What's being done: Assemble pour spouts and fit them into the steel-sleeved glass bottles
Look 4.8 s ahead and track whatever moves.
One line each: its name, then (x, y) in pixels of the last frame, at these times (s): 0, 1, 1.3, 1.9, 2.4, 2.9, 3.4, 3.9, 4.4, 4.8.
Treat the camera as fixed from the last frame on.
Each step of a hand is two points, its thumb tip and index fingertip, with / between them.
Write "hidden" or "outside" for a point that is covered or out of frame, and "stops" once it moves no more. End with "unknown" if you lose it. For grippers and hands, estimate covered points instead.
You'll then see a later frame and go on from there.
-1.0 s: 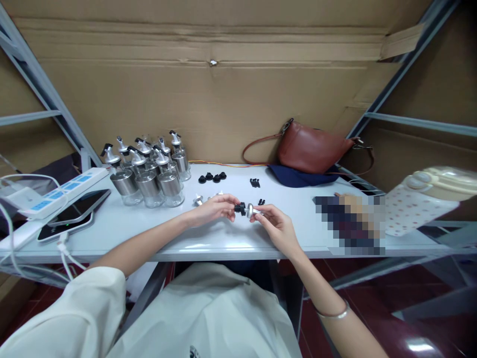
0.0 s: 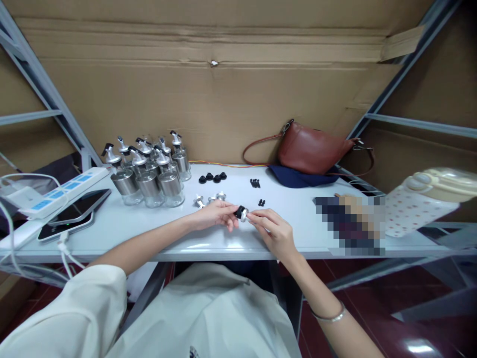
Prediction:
black ribbed stopper: (239, 212) (242, 218) (244, 221) (242, 218) (242, 219) (242, 221) (242, 220) (242, 219) (242, 217) (241, 211)
left hand: (240, 207)/(240, 218) (243, 223)/(243, 218) (245, 225)/(247, 223) (245, 220)/(243, 217) (246, 222)/(242, 216) (243, 224)/(243, 222) (247, 223)/(241, 218) (248, 222)/(242, 217) (246, 219)/(243, 217) (240, 209)/(244, 209)
right hand: (255, 221)/(244, 218) (253, 219)/(249, 221) (251, 218)/(252, 230) (251, 222)/(246, 222) (250, 223)/(246, 225) (249, 217)/(251, 231) (250, 223)/(248, 228) (249, 221)/(246, 228) (251, 213)/(246, 219) (248, 216)/(248, 210)

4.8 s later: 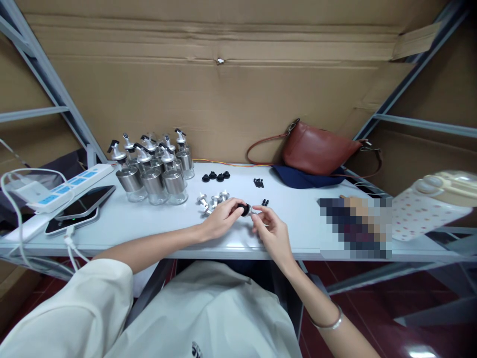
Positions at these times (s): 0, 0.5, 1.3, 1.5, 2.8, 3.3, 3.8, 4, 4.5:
black ribbed stopper: (245, 210) (249, 213) (246, 221) (245, 221) (249, 217) (244, 215) stops
left hand: (243, 208)/(248, 208) (249, 214)/(245, 207) (246, 226)/(245, 210) (245, 228)/(244, 210) (249, 222)/(246, 211) stops
right hand: (251, 215)/(252, 209) (251, 214)/(249, 209) (247, 224)/(246, 219) (247, 227)/(246, 221) (248, 223)/(259, 219) (249, 221)/(255, 224) (270, 193)/(264, 187) (264, 192)/(263, 191) (266, 192)/(267, 194)

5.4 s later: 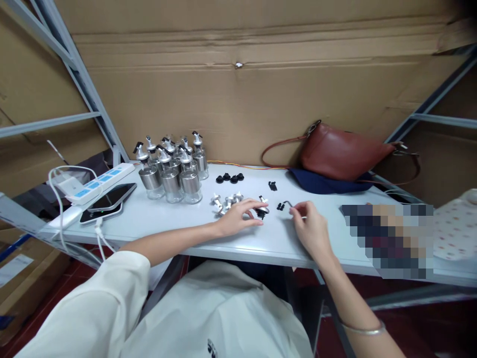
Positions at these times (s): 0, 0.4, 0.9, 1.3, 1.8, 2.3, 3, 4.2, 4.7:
black ribbed stopper: (261, 214) (262, 220) (264, 227) (264, 224) (264, 223) (264, 222) (266, 221) (264, 223) (267, 220)
silver pour spout: (263, 206) (263, 212) (269, 217) (269, 216) stops
black spout lever: (288, 204) (276, 205) (272, 207) (270, 207) (270, 206) (269, 206) (270, 205) (266, 206) (268, 202)
left hand: (263, 224)/(270, 207) (265, 229)/(270, 217) (267, 237)/(276, 225) (266, 234)/(273, 223) (266, 233)/(274, 221) (267, 233)/(272, 217) (267, 232)/(273, 215) (268, 234)/(268, 217) (265, 228)/(270, 217)
right hand: (292, 209)/(293, 210) (279, 211)/(279, 210) (278, 214)/(277, 215) (278, 214)/(275, 213) (277, 215)/(274, 214) (268, 221)/(266, 206) (277, 215)/(267, 210) (271, 222)/(265, 208) (268, 224)/(264, 212)

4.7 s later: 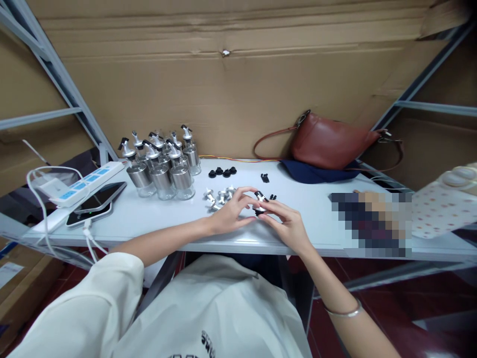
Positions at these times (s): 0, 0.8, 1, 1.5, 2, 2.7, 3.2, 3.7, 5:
black ribbed stopper: (259, 212) (269, 212) (268, 214) (268, 212) (280, 206) (279, 208) (276, 185) (260, 190) hidden
silver pour spout: (260, 204) (266, 203) (265, 205) (265, 203) (279, 196) (280, 199) (279, 176) (267, 181) (171, 165)
black spout lever: (259, 194) (264, 194) (263, 196) (262, 194) (278, 187) (283, 189) (292, 160) (271, 169) (165, 152)
steel-sleeved glass bottle: hidden hidden hidden (169, 147) (197, 98) (250, 212) (251, 217) (251, 218) (189, 205)
left hand: (257, 219)/(261, 208) (183, 119)/(184, 114) (187, 128)/(183, 124) (179, 137)/(173, 135) (192, 7)/(188, 12) (261, 194)/(263, 172) (266, 208)/(259, 169) (264, 209)/(266, 175) (177, 177)/(170, 159)
right hand: (260, 215)/(255, 204) (266, 213)/(264, 210) (265, 213)/(262, 210) (266, 211)/(262, 209) (274, 205)/(275, 200) (269, 216)/(271, 198) (260, 209)/(275, 163) (260, 201)/(251, 180) (277, 220)/(282, 191)

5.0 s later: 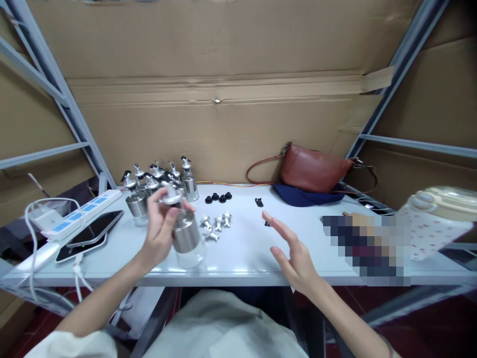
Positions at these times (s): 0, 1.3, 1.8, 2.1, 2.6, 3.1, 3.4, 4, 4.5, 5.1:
silver pour spout: (171, 196) (156, 183) stops
black spout lever: (165, 185) (152, 177) stops
steel-sleeved glass bottle: (186, 235) (164, 207) stops
steel-sleeved glass bottle: hidden hidden hidden hidden (138, 177) (74, 169) (163, 228) (235, 243) (230, 241) (137, 229)
left hand: (176, 209)/(171, 192) (159, 192)/(152, 182) (118, 151)/(118, 143) (142, 169)/(145, 165) (147, 169)/(141, 164) (38, 135)/(33, 132) (142, 200)/(142, 187) (235, 227)/(233, 212) (238, 245)/(237, 213) (144, 230)/(126, 202)

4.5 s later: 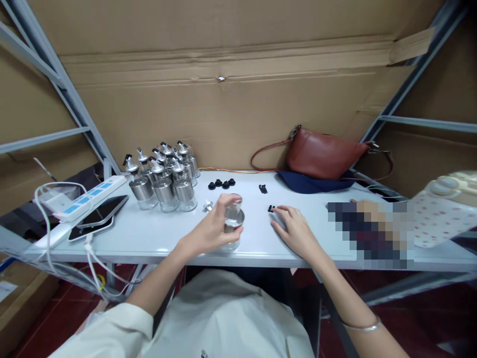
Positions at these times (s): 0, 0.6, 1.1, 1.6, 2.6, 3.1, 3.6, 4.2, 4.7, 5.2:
steel-sleeved glass bottle: (232, 225) (141, 212) (130, 207) (141, 203) (148, 201) stops
silver pour spout: hidden (229, 205) (229, 205) (233, 204) (253, 228) (251, 222) (251, 223) (253, 225) stops
small black spout cap: hidden hidden hidden hidden (272, 208) (272, 208) (274, 217) (262, 216) stops
left hand: (240, 229)/(239, 197) (147, 213)/(129, 187) (137, 194)/(117, 171) (150, 194)/(121, 173) (256, 240)/(262, 227) (254, 232)/(253, 215) (254, 232)/(255, 214) (256, 236)/(252, 221) (256, 238)/(254, 222) (256, 238)/(257, 220)
right hand: (273, 221)/(270, 211) (271, 222)/(270, 208) (227, 201)/(217, 190) (235, 206)/(230, 205) (256, 224)/(247, 233) (278, 216)/(273, 207) (276, 219)/(273, 218) (264, 217)/(263, 213) (263, 220)/(265, 215) (263, 221)/(262, 216)

